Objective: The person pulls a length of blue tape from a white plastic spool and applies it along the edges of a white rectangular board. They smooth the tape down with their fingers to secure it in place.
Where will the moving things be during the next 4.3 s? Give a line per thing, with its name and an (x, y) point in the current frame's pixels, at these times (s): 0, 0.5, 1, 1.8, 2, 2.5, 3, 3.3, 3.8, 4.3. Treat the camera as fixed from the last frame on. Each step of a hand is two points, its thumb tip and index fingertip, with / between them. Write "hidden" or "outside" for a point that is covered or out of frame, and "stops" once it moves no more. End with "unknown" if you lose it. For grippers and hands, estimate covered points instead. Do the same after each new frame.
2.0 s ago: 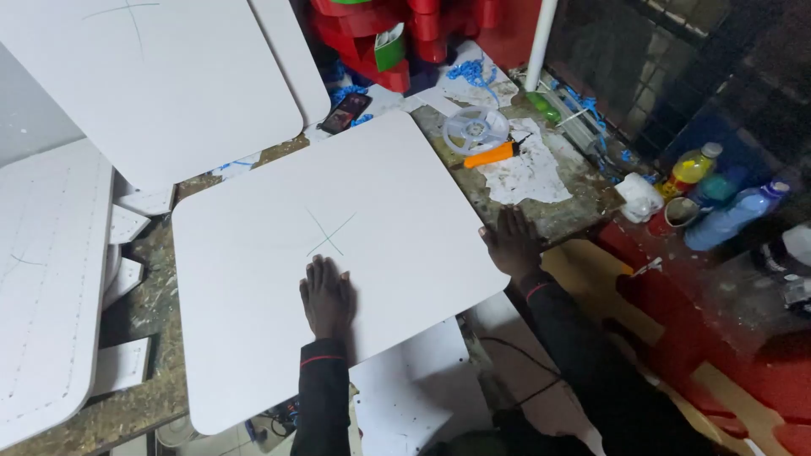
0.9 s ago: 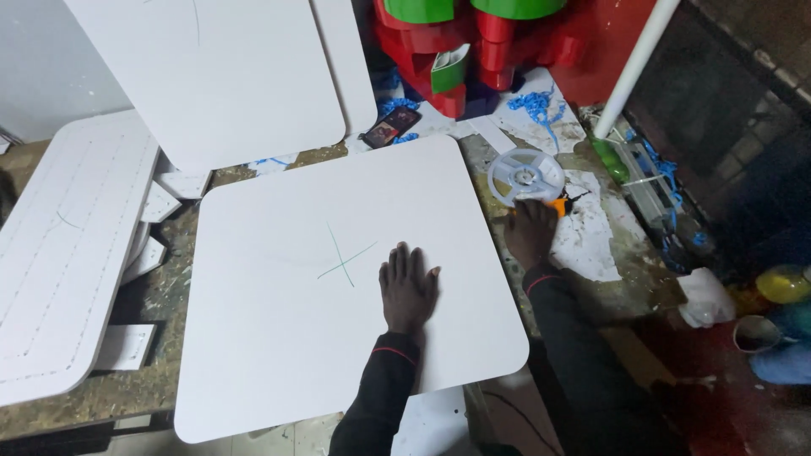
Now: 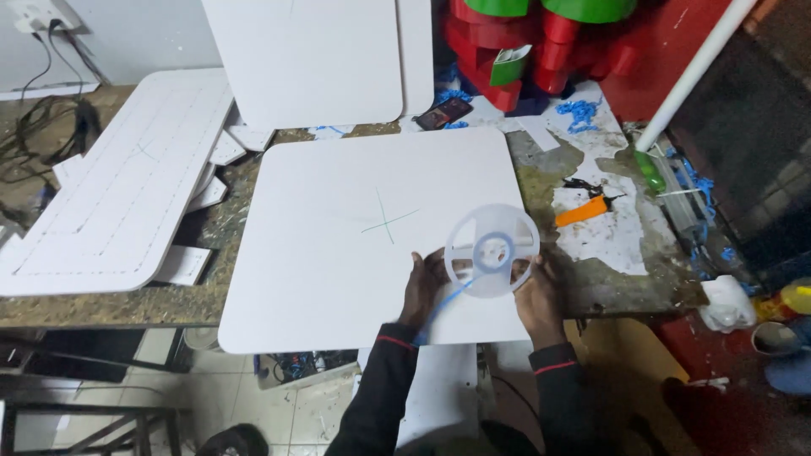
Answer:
white plastic spool: (492, 251) (404, 308) (320, 322) (169, 435) (189, 431) (196, 398) (137, 428) (251, 420) (194, 430) (242, 413)
blue and white tape strip: (482, 263) (404, 311) (318, 324) (170, 424) (185, 411) (278, 310) (168, 360) (250, 372) (218, 367) (268, 357)
left hand: (415, 250)/(455, 243) (402, 327)/(411, 326) (327, 350)/(319, 360) (185, 448)/(167, 406) (199, 434)/(202, 436) (202, 399)/(225, 404) (125, 404)/(158, 392) (249, 435)/(263, 395) (181, 425)/(204, 432) (239, 427)/(257, 418)
right hand: (532, 255)/(534, 262) (419, 335)/(421, 323) (327, 375)/(334, 373) (138, 423)/(135, 412) (167, 400)/(165, 382) (349, 332)/(344, 316) (245, 407)/(239, 408) (214, 359)/(222, 365) (249, 426)/(249, 421) (215, 341)/(223, 335)

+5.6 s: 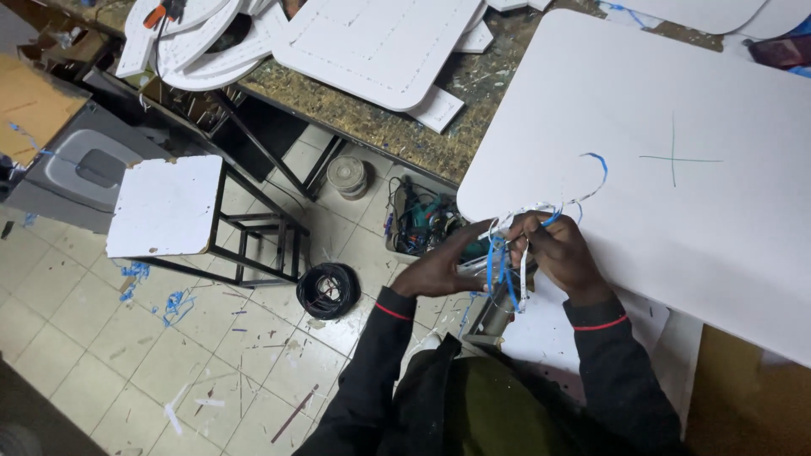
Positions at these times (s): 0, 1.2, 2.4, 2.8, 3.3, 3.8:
white plastic spool: (484, 257) (453, 265) (440, 259) (432, 257) (464, 259) (478, 264)
blue and white tape strip: (526, 234) (682, 214) (524, 254) (525, 250) (569, 235) (568, 236)
left hand: (485, 286)/(492, 226) (437, 273)/(437, 247) (420, 268)/(430, 254) (420, 262)/(423, 253) (443, 267)/(451, 249) (455, 275)/(463, 252)
right hand: (527, 221)/(511, 238) (758, 182)/(717, 198) (471, 264)/(477, 263) (476, 247)/(491, 288) (568, 208)/(555, 225) (572, 211)/(558, 228)

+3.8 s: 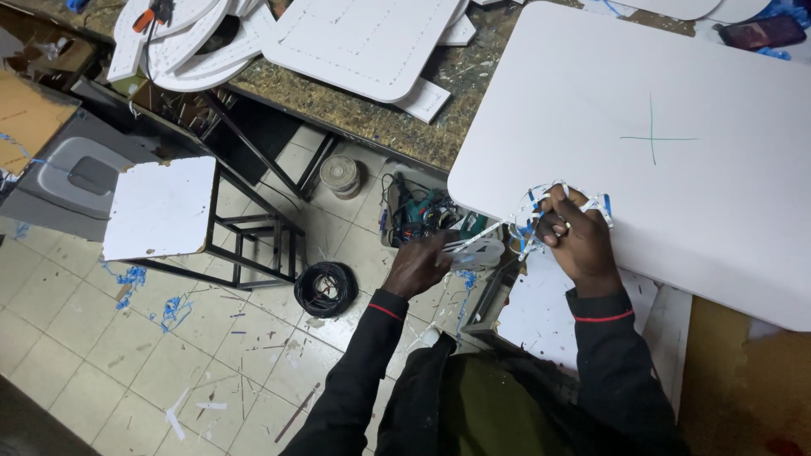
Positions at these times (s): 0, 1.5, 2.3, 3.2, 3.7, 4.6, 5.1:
white plastic spool: (471, 248) (450, 258) (476, 293) (421, 218) (438, 220) (451, 244) (468, 258)
blue and white tape strip: (555, 213) (584, 200) (617, 186) (535, 217) (496, 223) (490, 215) (487, 226)
left hand: (450, 260)/(456, 238) (437, 269)/(437, 239) (461, 298)/(458, 272) (400, 239)/(408, 228) (414, 241)/(423, 222) (443, 257)/(430, 243) (463, 269)/(457, 242)
right hand: (558, 188)/(546, 207) (631, 162)/(617, 177) (674, 140)/(655, 157) (499, 222)/(496, 223) (460, 229)/(462, 233) (473, 207)/(471, 213) (468, 211)/(464, 222)

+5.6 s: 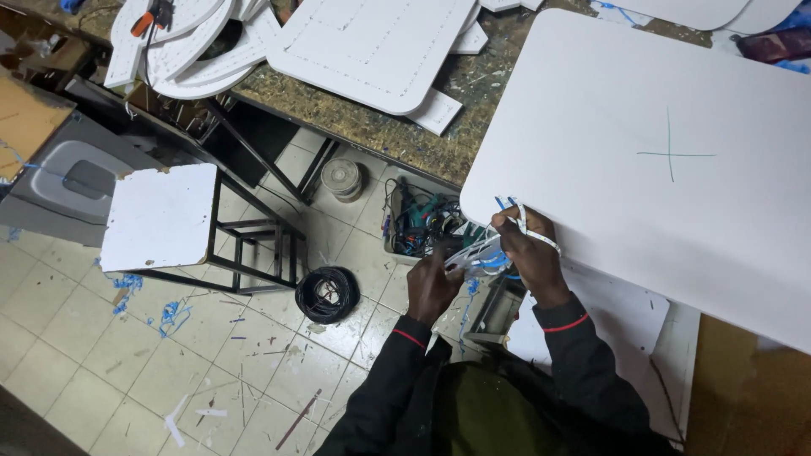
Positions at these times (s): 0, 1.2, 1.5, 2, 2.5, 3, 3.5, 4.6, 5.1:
white plastic spool: (476, 257) (413, 266) (416, 257) (419, 241) (421, 243) (413, 246) (438, 258) hidden (366, 254)
blue and white tape strip: (513, 232) (592, 220) (587, 231) (505, 240) (503, 242) (502, 253) (466, 257) (488, 232) (476, 245)
left hand: (461, 268)/(450, 250) (395, 275)/(393, 261) (397, 274)/(399, 259) (399, 255)/(406, 250) (399, 259)/(404, 258) (394, 255)/(396, 242) (428, 268)/(427, 239) (416, 283)/(407, 265) (430, 256)/(430, 250)
right hand: (498, 216)/(496, 227) (649, 185)/(639, 194) (593, 189)/(591, 200) (459, 260)/(463, 230) (468, 246)/(469, 240) (468, 263)/(468, 259) (459, 251)/(454, 250) (470, 246)/(460, 244) (449, 276)/(440, 272)

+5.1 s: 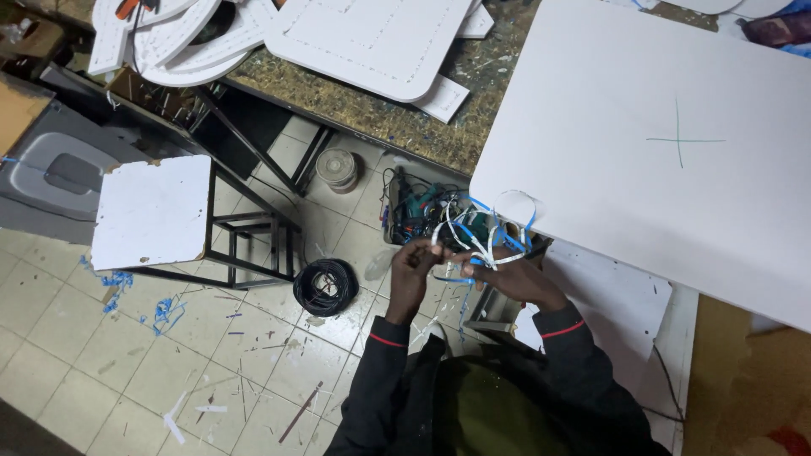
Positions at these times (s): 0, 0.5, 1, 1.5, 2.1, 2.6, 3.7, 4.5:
blue and white tape strip: (488, 234) (507, 242) (497, 244) (494, 234) (460, 282) (513, 258) (552, 200) (438, 132)
left hand: (441, 246)/(440, 240) (318, 266)/(313, 264) (435, 276)/(431, 256) (477, 273)/(490, 269) (388, 252)/(402, 239) (503, 242)/(510, 240) (421, 240)/(431, 235) (426, 98)/(426, 100)
right hand: (463, 266)/(453, 262) (523, 250)/(518, 240) (527, 227)/(506, 219) (512, 226)/(490, 217) (483, 273)/(461, 251) (547, 254)/(529, 241) (688, 192)/(690, 189) (633, 233)/(609, 233)

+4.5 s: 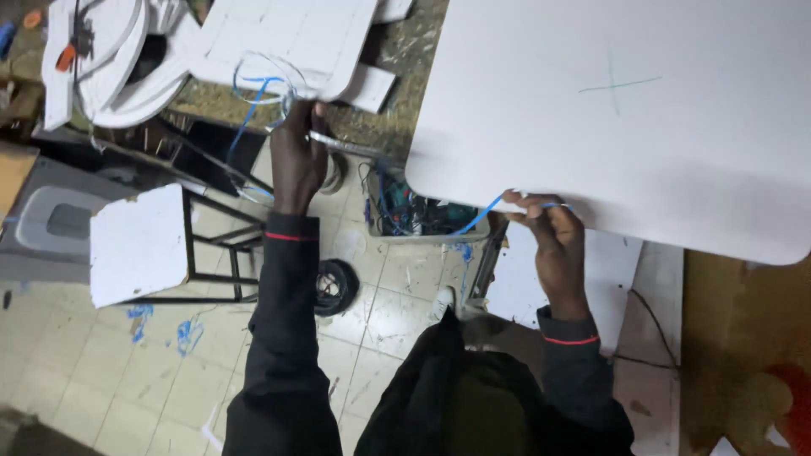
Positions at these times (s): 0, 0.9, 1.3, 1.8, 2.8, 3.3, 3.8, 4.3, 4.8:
blue and white tape strip: (329, 139) (398, 91) (390, 85) (416, 82) (377, 81) (435, 117) (460, 149) (443, 137) (444, 136)
left hand: (317, 108)/(323, 109) (402, 52)/(418, 46) (404, 48)/(407, 43) (424, 55)/(434, 41) (320, 21)/(320, 23) (445, 77)/(443, 62) (402, 143)/(418, 107) (433, 71)/(437, 65) (447, 74)/(445, 59)
right hand: (533, 205)/(518, 206) (424, 86)/(418, 118) (419, 76)/(412, 95) (438, 56)/(436, 65) (660, 106)/(667, 98) (449, 89)/(445, 77) (505, 79)/(498, 81) (468, 73)/(471, 66) (460, 71)/(465, 68)

